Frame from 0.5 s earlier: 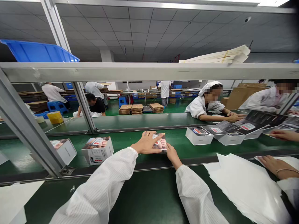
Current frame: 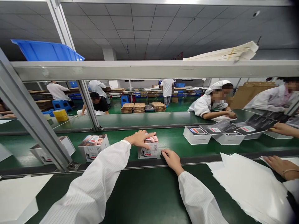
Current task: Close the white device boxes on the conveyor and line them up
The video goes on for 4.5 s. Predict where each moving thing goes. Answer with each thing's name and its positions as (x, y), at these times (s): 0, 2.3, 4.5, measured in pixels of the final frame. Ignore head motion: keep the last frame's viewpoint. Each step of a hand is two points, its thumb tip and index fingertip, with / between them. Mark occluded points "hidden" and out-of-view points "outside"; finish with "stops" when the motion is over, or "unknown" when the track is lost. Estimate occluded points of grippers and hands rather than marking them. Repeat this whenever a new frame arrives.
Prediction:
white device box: (149, 147) (55, 147) (55, 147)
white device box: (197, 134) hidden (131, 145)
left hand: (151, 149)/(155, 133) (170, 196)/(174, 178) (141, 142)/(141, 131)

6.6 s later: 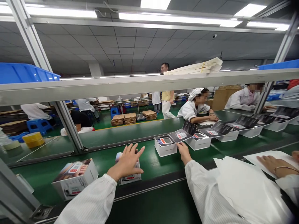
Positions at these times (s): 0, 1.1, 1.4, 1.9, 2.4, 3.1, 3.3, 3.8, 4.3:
white device box: hidden (151, 153) (146, 165) (133, 172) (9, 192) stops
white device box: (198, 141) (198, 141) (198, 141) (198, 141) (173, 145) (160, 148) (156, 152) (144, 167) (136, 170)
left hand: (143, 172)/(145, 148) (153, 163)/(158, 144) (152, 165)/(155, 145) (142, 168)/(145, 148) (142, 172)/(143, 149) (158, 158)/(154, 143) (156, 165)/(156, 144) (155, 168)/(158, 147) (147, 169)/(153, 148)

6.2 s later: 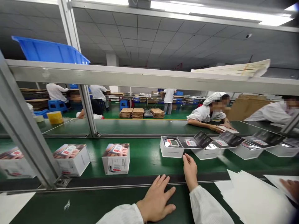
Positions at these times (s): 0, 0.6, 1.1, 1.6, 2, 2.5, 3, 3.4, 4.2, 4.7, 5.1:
white device box: (171, 147) (167, 153) (159, 154) (153, 157) (143, 161) (91, 158) stops
white device box: (206, 150) (206, 150) (206, 150) (206, 150) (206, 150) (186, 150) (175, 151) (170, 159) (141, 159) stops
left hand: (176, 211)/(176, 188) (170, 198)/(176, 184) (155, 168)/(153, 149) (153, 165)/(161, 144) (146, 163)/(151, 145) (150, 158)/(153, 144) (159, 158)/(157, 143) (159, 163)/(167, 144) (174, 210)/(178, 190) (174, 211)/(177, 191) unknown
right hand: (183, 155)/(183, 154) (180, 152)/(178, 149) (169, 155)/(168, 150) (161, 150)/(157, 151) (186, 153)/(185, 151) (185, 147)/(184, 144) (173, 152)/(172, 147) (166, 148)/(162, 147) (177, 165)/(174, 164) stops

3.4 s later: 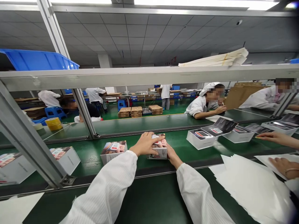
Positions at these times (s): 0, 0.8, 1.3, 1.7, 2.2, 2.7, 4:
white device box: (158, 147) (28, 170) stops
white device box: (200, 138) (200, 138) (200, 138) (200, 138) (200, 138) (170, 142) (149, 143)
left hand: (158, 155)/(164, 138) (173, 196)/(176, 178) (173, 196)/(176, 179) unknown
right hand: (164, 141)/(160, 141) (174, 156)/(172, 156) (173, 156)/(171, 156) (173, 155)/(171, 156) (174, 155)/(172, 156) (183, 140)/(182, 138) (164, 144)/(163, 139)

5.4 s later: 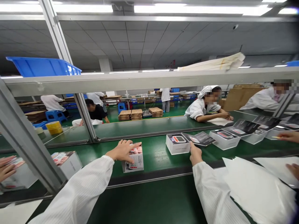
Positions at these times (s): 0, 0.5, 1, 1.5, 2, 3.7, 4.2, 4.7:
white device box: (133, 157) (117, 158) stops
white device box: (178, 143) (171, 145) (165, 147) (146, 159) (68, 163) stops
white device box: (224, 139) (224, 139) (224, 139) (224, 139) (224, 139) (224, 139) (224, 139) (164, 144)
left hand: (134, 163)/(140, 143) (159, 156)/(162, 140) (160, 160)/(159, 142) (150, 161)/(154, 141) (162, 179)/(168, 164) unknown
right hand: (189, 140)/(188, 143) (180, 144)/(178, 139) (175, 144)/(175, 140) (159, 149)/(157, 148) (175, 159)/(172, 159) (172, 160)/(169, 160) (185, 153)/(184, 152) (180, 143)/(179, 141)

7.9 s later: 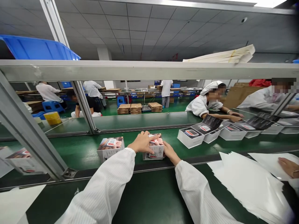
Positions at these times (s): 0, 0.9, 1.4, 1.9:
white device box: (153, 148) (138, 145) stops
white device box: (191, 137) (179, 139) (174, 139) (165, 144)
left hand: (154, 154)/(160, 134) (168, 162)/(173, 148) (168, 151)/(166, 135) (163, 153)/(170, 134)
right hand: (159, 141)/(157, 141) (189, 136)/(191, 135) (179, 143)/(177, 138) (170, 136)/(165, 137)

